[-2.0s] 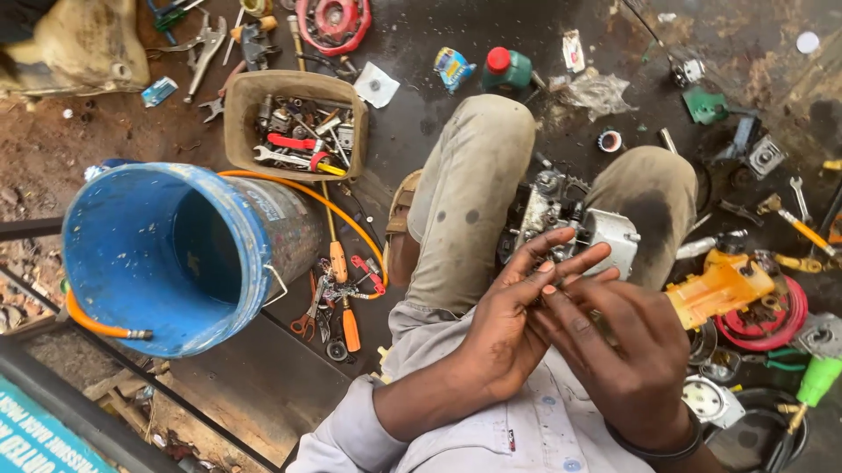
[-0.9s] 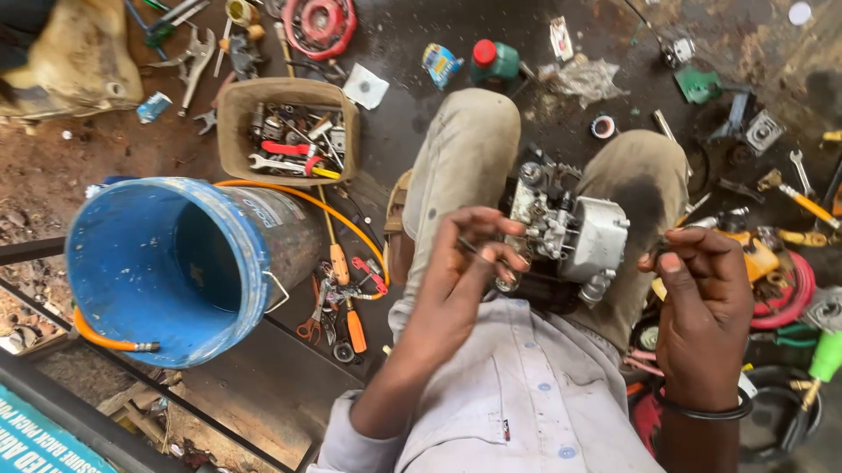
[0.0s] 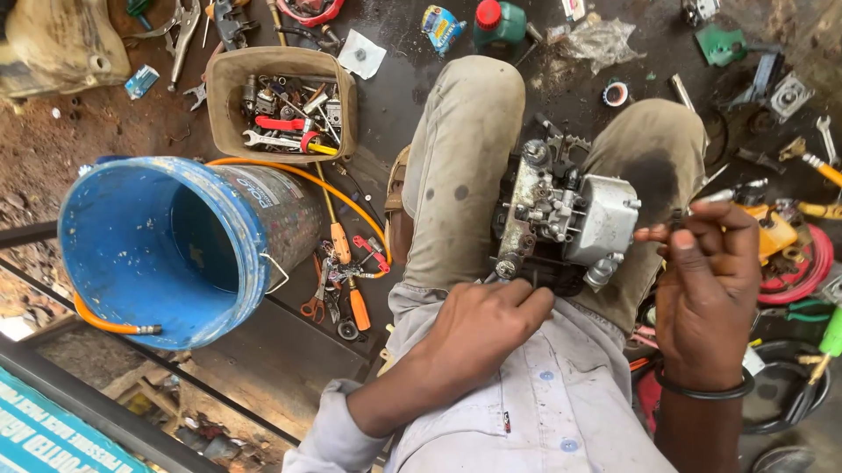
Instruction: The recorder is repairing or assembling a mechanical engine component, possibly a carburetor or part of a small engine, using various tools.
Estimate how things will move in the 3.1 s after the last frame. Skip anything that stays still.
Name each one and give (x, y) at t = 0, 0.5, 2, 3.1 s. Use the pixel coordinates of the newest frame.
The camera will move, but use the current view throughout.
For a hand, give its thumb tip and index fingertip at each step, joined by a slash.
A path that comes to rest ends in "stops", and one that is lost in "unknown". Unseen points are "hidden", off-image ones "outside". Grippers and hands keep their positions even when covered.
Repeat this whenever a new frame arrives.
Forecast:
small dark screw: (678, 219) (650, 238) hidden hidden
left hand: (529, 322)/(536, 309) (540, 278)/(556, 251) (500, 232)/(491, 194) (512, 235)/(500, 196)
right hand: (677, 234)/(693, 216) (641, 243)/(660, 228) (557, 234)/(563, 241) (554, 250)/(568, 239)

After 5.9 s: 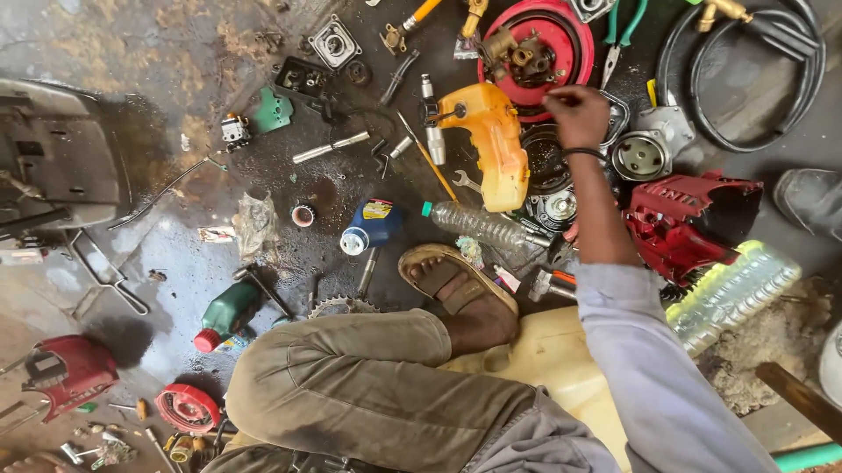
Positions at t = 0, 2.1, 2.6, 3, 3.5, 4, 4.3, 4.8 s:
right hand: (545, 98)/(552, 93) (574, 113)/(582, 104) (563, 131)/(562, 121) (477, 328)/(456, 324) outside outside outside outside

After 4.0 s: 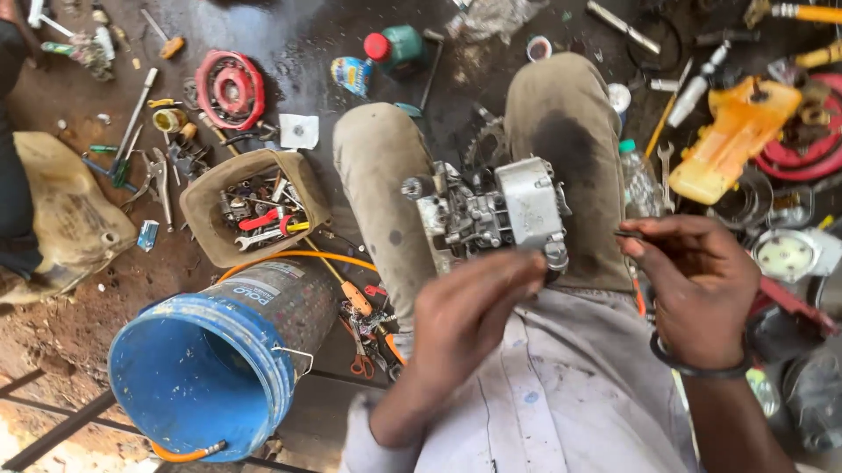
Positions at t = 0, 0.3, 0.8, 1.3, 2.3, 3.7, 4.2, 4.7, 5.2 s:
teal T-handle wrench: (408, 110) (408, 110) (408, 110) (408, 110) (408, 110) (408, 110) (408, 110) (355, 147) (344, 278)
small crumpled multicoloured rag: (618, 201) (618, 201) (618, 201) (618, 201) (618, 201) hidden hidden hidden (460, 228)
small dark screw: (628, 235) (577, 231) (581, 230) (576, 235) hidden hidden hidden hidden hidden
left hand: (534, 284)/(534, 262) (581, 158)/(587, 150) (561, 156)/(574, 152) (548, 171)/(566, 163) (515, 213)/(528, 180) (330, 232)/(327, 225) (419, 161)/(416, 154) (326, 219)/(312, 190) (324, 360)/(329, 322)
right hand: (633, 245)/(648, 234) (592, 242)/(596, 226) (593, 247)/(595, 234) (587, 261)/(584, 239) (671, 247)/(669, 218) unknown

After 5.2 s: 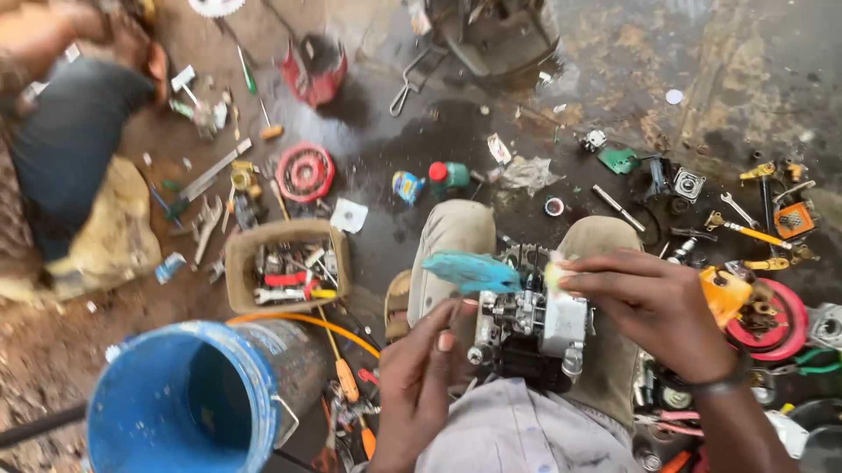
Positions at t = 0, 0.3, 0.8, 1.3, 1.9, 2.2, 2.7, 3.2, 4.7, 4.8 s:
teal T-handle wrench: (471, 273) (541, 242) (544, 266) (629, 322) (640, 358) (623, 342) (643, 361) (572, 318) (727, 373) (718, 375)
small crumpled multicoloured rag: (555, 275) (569, 232) (635, 281) (608, 332) (665, 377) (648, 353) (629, 356) (545, 357) (623, 337) (669, 371)
left hand: (458, 329)/(472, 298) (524, 340)/(536, 295) (514, 334)/(528, 294) (572, 396)/(599, 362) (570, 404)/(600, 362) (563, 403)/(595, 355) (561, 411)/(603, 361) (529, 365)/(543, 325) (608, 357)/(608, 319) (638, 367)/(631, 318)
right hand: (596, 291)/(574, 272) (611, 306)/(595, 273) (667, 313)/(666, 292) (612, 315)/(605, 282) (653, 383)/(631, 306) (632, 351)/(637, 269) (644, 347)/(644, 266) (649, 332)/(644, 314) (682, 378)/(665, 367) (668, 374)/(656, 352)

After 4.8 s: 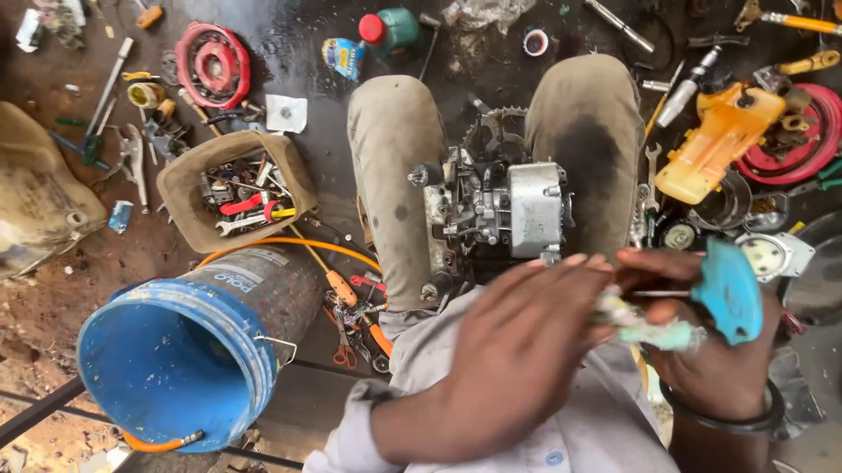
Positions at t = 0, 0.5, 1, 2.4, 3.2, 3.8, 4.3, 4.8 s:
teal T-handle wrench: (725, 292) (731, 279) (835, 279) (586, 223) (605, 244) (616, 206) (597, 198) (567, 226)
small crumpled multicoloured rag: (642, 326) (520, 318) (429, 312) (339, 146) stops
left hand: (597, 330)/(586, 268) (592, 309)/(597, 285) (415, 285)/(427, 280) (526, 278)/(507, 241) (575, 222)/(571, 198) (580, 231)/(568, 180) (519, 289)/(463, 224) unknown
right hand: (653, 303)/(646, 265) (691, 285)/(639, 247) (721, 231)/(755, 218) (585, 212)/(558, 185) (582, 226)/(580, 213) (578, 226)/(624, 207) (591, 203)/(598, 173) (561, 290)/(542, 262)

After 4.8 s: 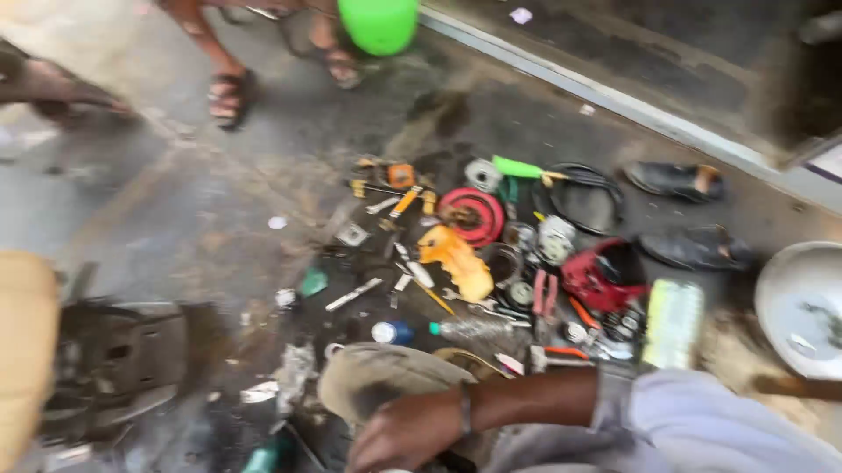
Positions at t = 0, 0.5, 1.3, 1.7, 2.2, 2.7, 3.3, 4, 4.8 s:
teal T-handle wrench: (353, 438) (361, 466) (381, 415) (349, 408) (375, 412) (307, 395) (253, 400) (281, 348) (270, 318)
right hand: outside (381, 455)/(354, 445) (361, 444)/(352, 425) (352, 447)/(342, 426) (359, 437)/(359, 416) (342, 439)/(329, 421) (314, 338)/(312, 332) (298, 349)/(299, 339) (312, 326)/(311, 327)

